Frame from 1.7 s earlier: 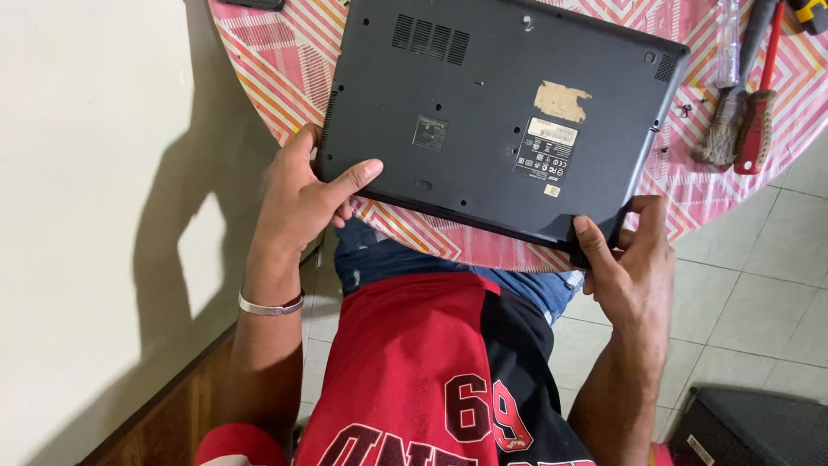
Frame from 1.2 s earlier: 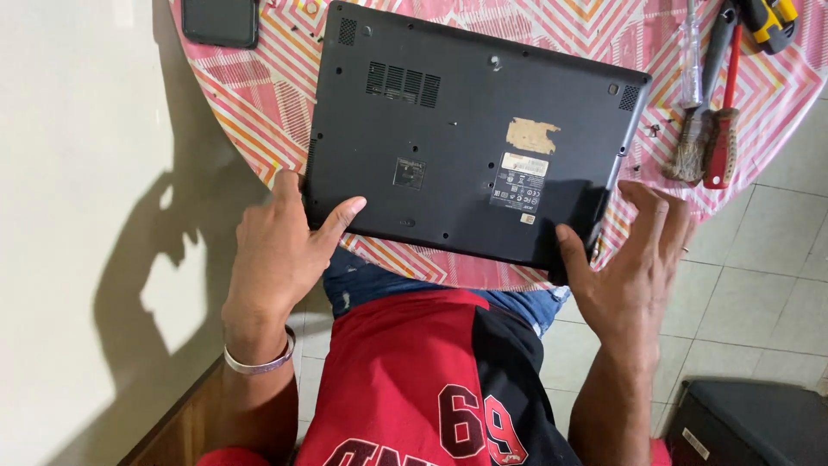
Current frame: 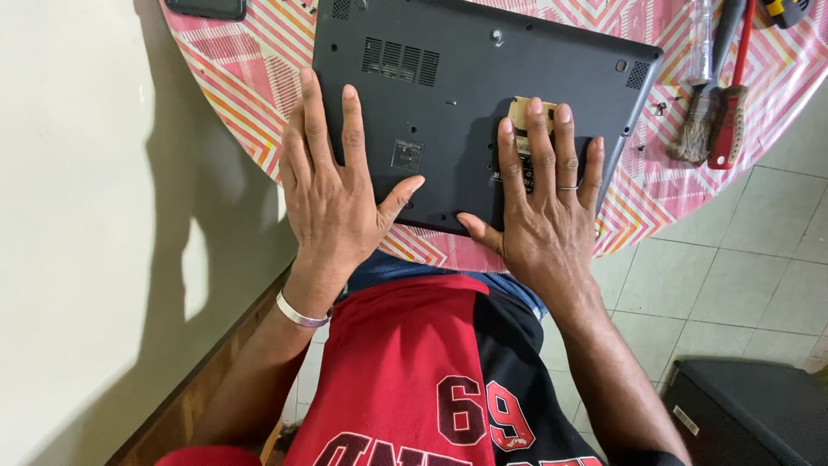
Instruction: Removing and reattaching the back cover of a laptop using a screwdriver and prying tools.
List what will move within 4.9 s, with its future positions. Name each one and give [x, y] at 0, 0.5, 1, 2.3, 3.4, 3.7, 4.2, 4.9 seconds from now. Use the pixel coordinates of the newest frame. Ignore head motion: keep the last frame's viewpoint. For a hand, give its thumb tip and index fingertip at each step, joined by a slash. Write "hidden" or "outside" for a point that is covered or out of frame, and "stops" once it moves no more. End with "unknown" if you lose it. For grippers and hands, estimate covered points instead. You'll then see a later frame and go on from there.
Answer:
clear-handled screwdriver: [700, 41] [700, 41] [700, 41] [700, 41] [814, 298] outside [783, 350] [773, 340]
left hand: [426, 174]/[349, 89] [427, 173]/[403, 93] [433, 172]/[410, 99] [502, 186]/[530, 133] [746, 117]/[750, 117] [666, 249]/[671, 251] [639, 261]/[635, 267] [621, 249]/[641, 256]
right hand: [450, 213]/[503, 124] [460, 214]/[515, 119] [522, 187]/[582, 123] [738, 92]/[754, 82] [811, 321]/[807, 299] outside [774, 344]/[739, 332] [756, 326]/[722, 320]

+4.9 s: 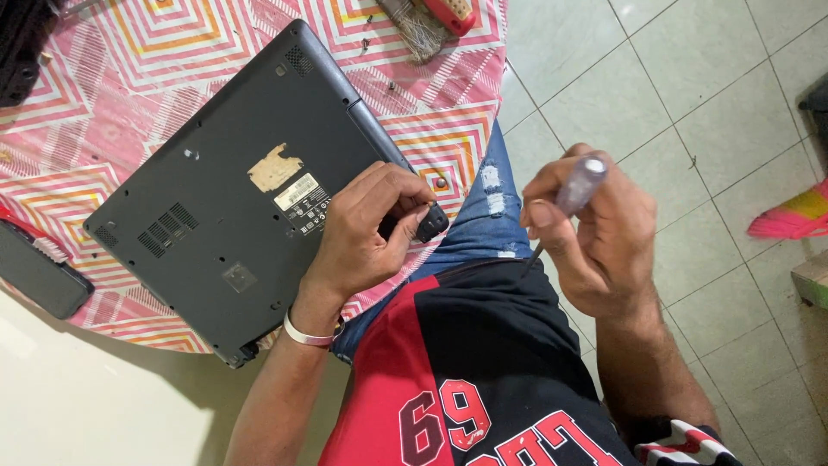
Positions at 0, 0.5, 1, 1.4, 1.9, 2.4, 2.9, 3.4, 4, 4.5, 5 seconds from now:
black laptop with removable back cover: [265, 197] [265, 197] [241, 207] [245, 199] [264, 196] [265, 205] stops
clear-handled screwdriver: [572, 197] [464, 223] [488, 238] [507, 246] [465, 235] [445, 238] [451, 239] [452, 233] [442, 238] [441, 298] [424, 285]
left hand: [419, 207]/[426, 208] [340, 197]/[349, 197] [150, 293]/[147, 279] [152, 287]/[144, 284] [154, 287]/[153, 275] [156, 263]/[161, 256] [413, 230]/[412, 232] [408, 217]/[407, 229] [404, 229]/[405, 223] [422, 245]/[400, 227] [415, 245]/[394, 230]
right hand: [536, 203]/[534, 205] [448, 230]/[448, 203] [465, 266]/[445, 231] [487, 275]/[453, 247] [429, 261]/[429, 212] [420, 244]/[421, 212] [415, 248]/[419, 209] [418, 248]/[419, 209] [419, 252]/[416, 214] [423, 315]/[398, 281] [407, 303]/[393, 268]

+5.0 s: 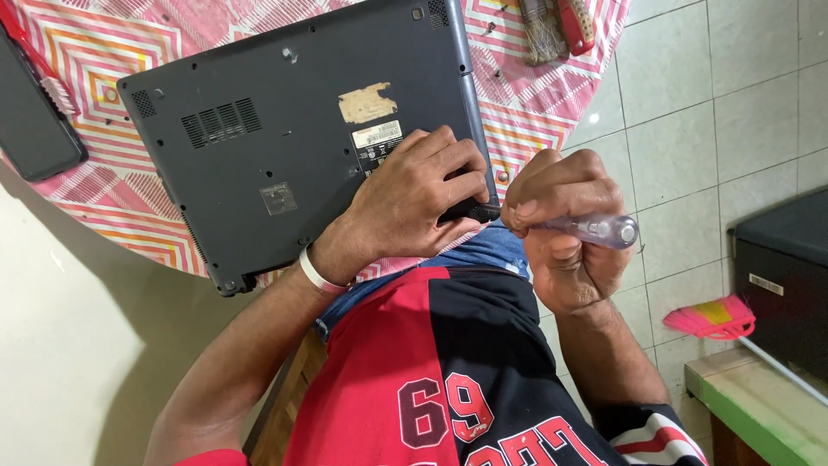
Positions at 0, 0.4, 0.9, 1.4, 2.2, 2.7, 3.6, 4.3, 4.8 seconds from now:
clear-handled screwdriver: [585, 228] [584, 230] [574, 225] [581, 195] outside stops
red screwdriver with a worn grip: [576, 23] [576, 23] [576, 23] [576, 23] [576, 23] outside [571, 232] [566, 229] [563, 231]
left hand: [485, 218]/[476, 196] [491, 220]/[477, 196] [463, 198]/[476, 198] [471, 199]/[475, 197] [478, 212]/[474, 203] [475, 205]/[484, 199] [461, 195]/[486, 189] stops
right hand: [564, 240]/[524, 215] [563, 242]/[523, 217] [548, 235]/[517, 210] [538, 196]/[555, 173] [474, 28]/outside [555, 33]/outside [583, 254]/[604, 213] [567, 240]/[586, 210] [569, 246]/[588, 207]

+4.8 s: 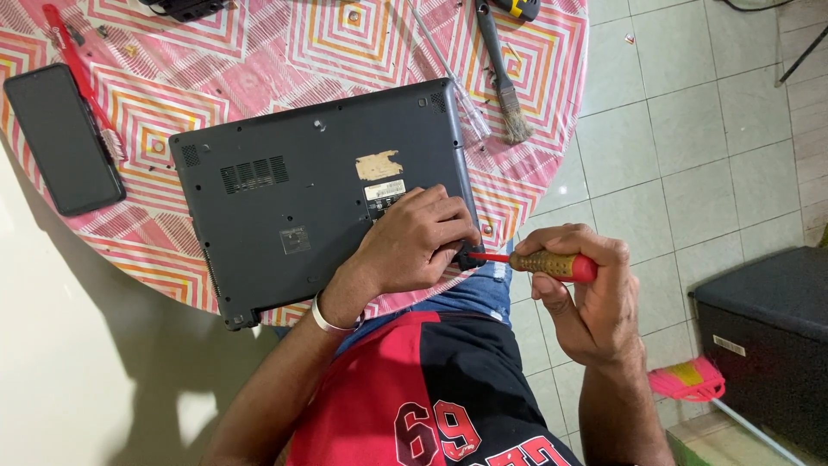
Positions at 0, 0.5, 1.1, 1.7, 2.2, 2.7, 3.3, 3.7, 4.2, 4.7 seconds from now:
red screwdriver with a worn grip: [538, 263] [526, 257] [511, 259] [491, 269] [457, 291] [569, 288] [554, 371] [447, 374] [483, 379] outside
left hand: [459, 241]/[470, 246] [459, 244]/[472, 247] [466, 252]/[470, 249] [472, 267]/[475, 256] [473, 261]/[477, 254] [466, 250]/[480, 244] [478, 261]/[477, 258] [470, 259]/[476, 256] [470, 262]/[470, 258] [466, 263]/[461, 269]
right hand: [543, 274]/[555, 245] [512, 270]/[541, 242] [490, 272]/[506, 227] [494, 274]/[515, 257] [531, 328]/[497, 264] [561, 285]/[507, 245] [518, 287]/[480, 259] [510, 295]/[479, 257] [474, 312]/[483, 283] [511, 369]/[485, 318]

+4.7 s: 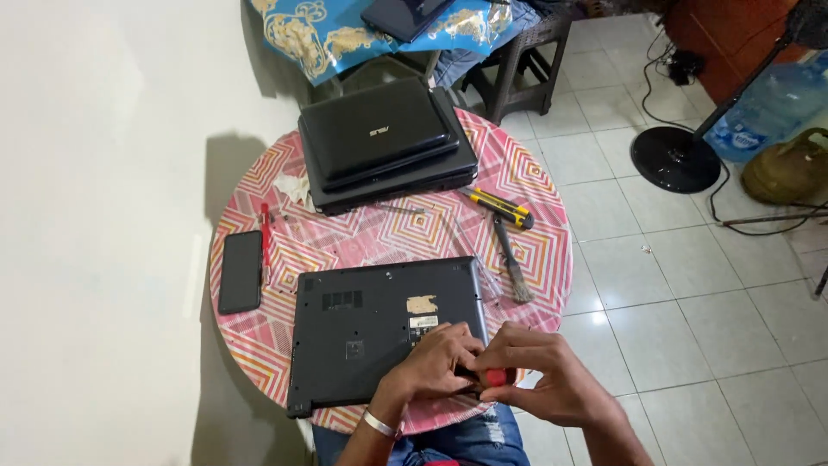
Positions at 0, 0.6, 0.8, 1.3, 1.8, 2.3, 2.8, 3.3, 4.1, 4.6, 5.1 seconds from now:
red screwdriver with a worn grip: [494, 377] [498, 373] [482, 382] [489, 368] [492, 357] [508, 349] [504, 349] [501, 349] [510, 359] [496, 349] [482, 340]
left hand: [476, 378]/[471, 383] [490, 384]/[490, 379] [490, 379]/[473, 381] [490, 384]/[489, 376] [485, 377]/[482, 372] [483, 370]/[489, 369] [478, 369]/[481, 366] [460, 357]/[485, 355] [461, 353]/[483, 353] [471, 347]/[478, 353] [476, 370]/[475, 356]
right hand: [478, 399]/[466, 367] [468, 381]/[469, 348] [480, 385]/[456, 361] [487, 372]/[476, 349] [466, 353]/[474, 342] [479, 343]/[491, 341] [464, 333]/[456, 317] [486, 342]/[493, 325] [502, 375]/[511, 344] [478, 357]/[460, 343] [462, 340]/[453, 326]

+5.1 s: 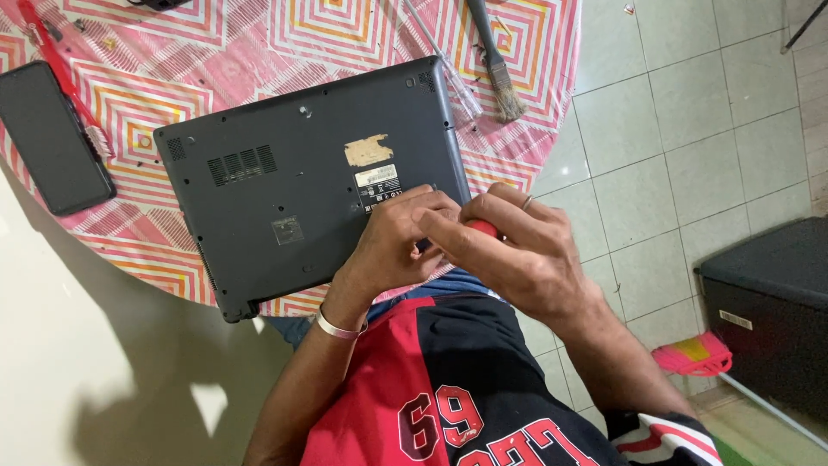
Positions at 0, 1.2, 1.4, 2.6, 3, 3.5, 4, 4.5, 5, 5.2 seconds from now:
red screwdriver with a worn grip: [479, 230] [453, 252] hidden hidden [444, 248] [456, 247] [476, 243] [496, 238] [516, 234] [568, 201]
left hand: [458, 240]/[458, 229] [465, 251]/[467, 245] [455, 245]/[450, 249] [434, 230]/[468, 226] [430, 232]/[433, 243] [461, 249]/[482, 231] [463, 260]/[475, 234] [456, 243]/[454, 245] [443, 239]/[483, 222] [467, 279]/[494, 212]
right hand: [445, 233]/[428, 215] [443, 267]/[494, 242] [483, 267]/[463, 288] [530, 234]/[449, 249] [511, 252]/[443, 261] [509, 257]/[451, 265] [539, 242]/[484, 257] [505, 253]/[489, 261] [538, 250]/[570, 231] [556, 262]/[595, 212]

